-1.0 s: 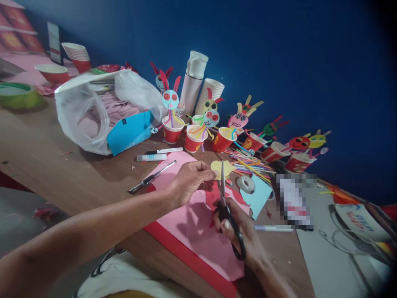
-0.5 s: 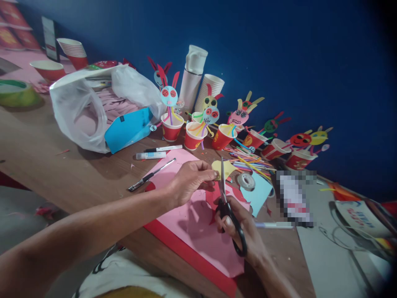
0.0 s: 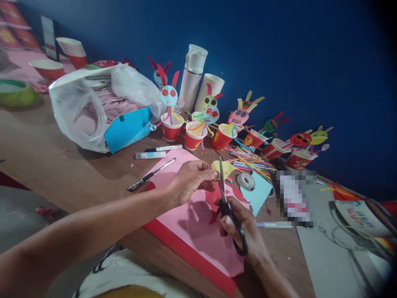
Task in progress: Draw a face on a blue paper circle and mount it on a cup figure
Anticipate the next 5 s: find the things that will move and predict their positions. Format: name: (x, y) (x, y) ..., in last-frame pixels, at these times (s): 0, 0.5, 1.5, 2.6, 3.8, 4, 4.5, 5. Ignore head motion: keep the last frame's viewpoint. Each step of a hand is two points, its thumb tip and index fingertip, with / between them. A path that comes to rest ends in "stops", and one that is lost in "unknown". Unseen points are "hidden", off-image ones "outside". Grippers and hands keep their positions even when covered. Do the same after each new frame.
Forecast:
left hand: (218, 174)/(213, 176) (218, 173)/(213, 176) (215, 170)/(214, 173) (214, 166)/(212, 169) (216, 168)/(211, 173) stops

